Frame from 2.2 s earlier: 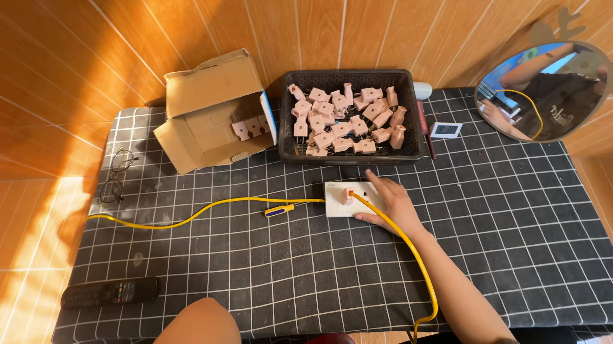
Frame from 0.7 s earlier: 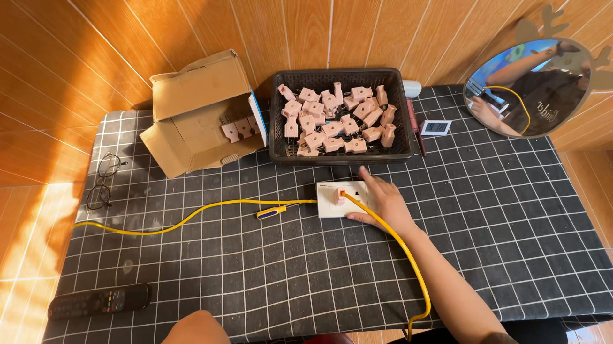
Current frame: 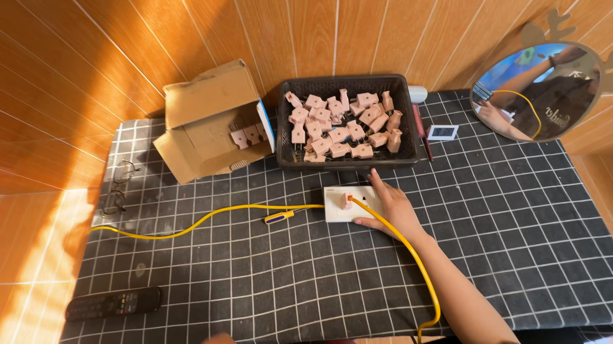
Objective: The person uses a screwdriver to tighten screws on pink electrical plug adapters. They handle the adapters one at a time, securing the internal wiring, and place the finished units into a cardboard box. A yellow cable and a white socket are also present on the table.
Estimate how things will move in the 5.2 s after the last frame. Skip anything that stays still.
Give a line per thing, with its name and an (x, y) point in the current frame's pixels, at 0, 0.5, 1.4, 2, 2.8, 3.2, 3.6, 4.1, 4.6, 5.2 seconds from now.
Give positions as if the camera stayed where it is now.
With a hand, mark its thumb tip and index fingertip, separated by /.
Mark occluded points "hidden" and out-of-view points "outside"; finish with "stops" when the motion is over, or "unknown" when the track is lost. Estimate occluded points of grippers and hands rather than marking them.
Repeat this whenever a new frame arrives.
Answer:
right hand: (355, 221)/(370, 170) (357, 224)/(368, 180) (357, 224)/(372, 175) (358, 224)/(366, 179) (358, 223)/(360, 186) (357, 223)/(363, 182) (357, 224)/(364, 180) (358, 223)/(360, 186) (358, 223)/(367, 178) (358, 223)/(363, 182)

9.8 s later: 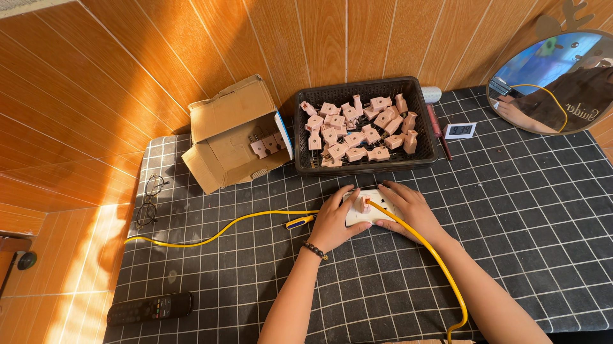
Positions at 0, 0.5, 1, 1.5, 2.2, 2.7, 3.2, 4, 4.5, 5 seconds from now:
pink plug with yellow cable: (366, 204) (366, 204) (366, 204) (366, 204) (366, 204) (366, 204) (366, 204) (366, 204) (364, 203) (388, 204)
left hand: (369, 225)/(358, 188) (369, 225)/(358, 187) (370, 225)/(356, 182) (370, 225)/(357, 184) (369, 226)/(360, 190) (370, 225)/(357, 184) (369, 225)/(359, 188) (372, 224)/(361, 189) (372, 206)/(373, 191) (394, 207)/(392, 191)

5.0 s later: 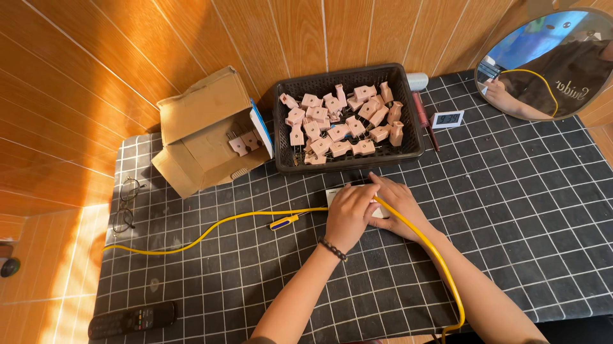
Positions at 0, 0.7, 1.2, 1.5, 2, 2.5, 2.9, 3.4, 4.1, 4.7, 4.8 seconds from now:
left hand: (380, 202)/(377, 186) (362, 224)/(345, 178) (362, 224)/(348, 182) (362, 223)/(345, 178) (362, 223)/(349, 184) (362, 223)/(347, 181) (362, 223)/(347, 182) (362, 222)/(349, 185) (362, 222)/(350, 185) (361, 223)/(348, 183) (362, 222)/(346, 179)

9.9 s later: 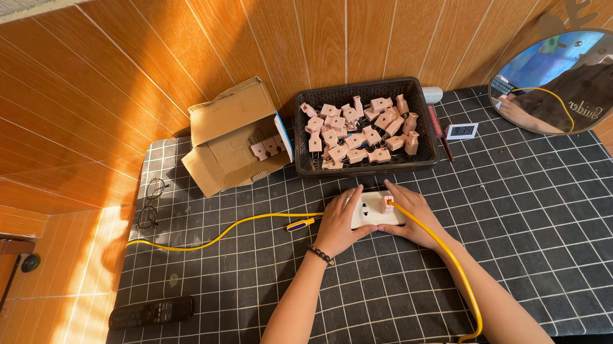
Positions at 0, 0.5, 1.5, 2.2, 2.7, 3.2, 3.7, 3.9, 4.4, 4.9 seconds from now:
pink plug with yellow cable: (387, 204) (387, 204) (387, 204) (392, 230) (406, 238) (398, 248) (401, 236) (402, 235) (398, 236) (404, 235)
white double socket: (376, 208) (377, 208) (377, 208) (370, 193) stops
yellow and blue screwdriver: (305, 223) (305, 223) (305, 223) (305, 223) (305, 223) (304, 237) (348, 274) (362, 266) (363, 255) (362, 243)
left hand: (377, 227)/(362, 186) (376, 227)/(361, 185) (378, 227)/(367, 192) (392, 231)/(400, 223) (397, 238)/(412, 235) (301, 242)/(305, 227) (349, 284)/(347, 269) (361, 277)/(360, 263) (358, 259)/(360, 250) (355, 243)/(360, 238)
right hand: (380, 230)/(385, 182) (379, 230)/(386, 180) (378, 230)/(386, 180) (386, 207)/(396, 185) (409, 214)/(395, 236) (402, 229)/(380, 240) (411, 218)/(384, 235) (413, 216)/(387, 234) (409, 223)/(386, 231) (410, 229)/(399, 232)

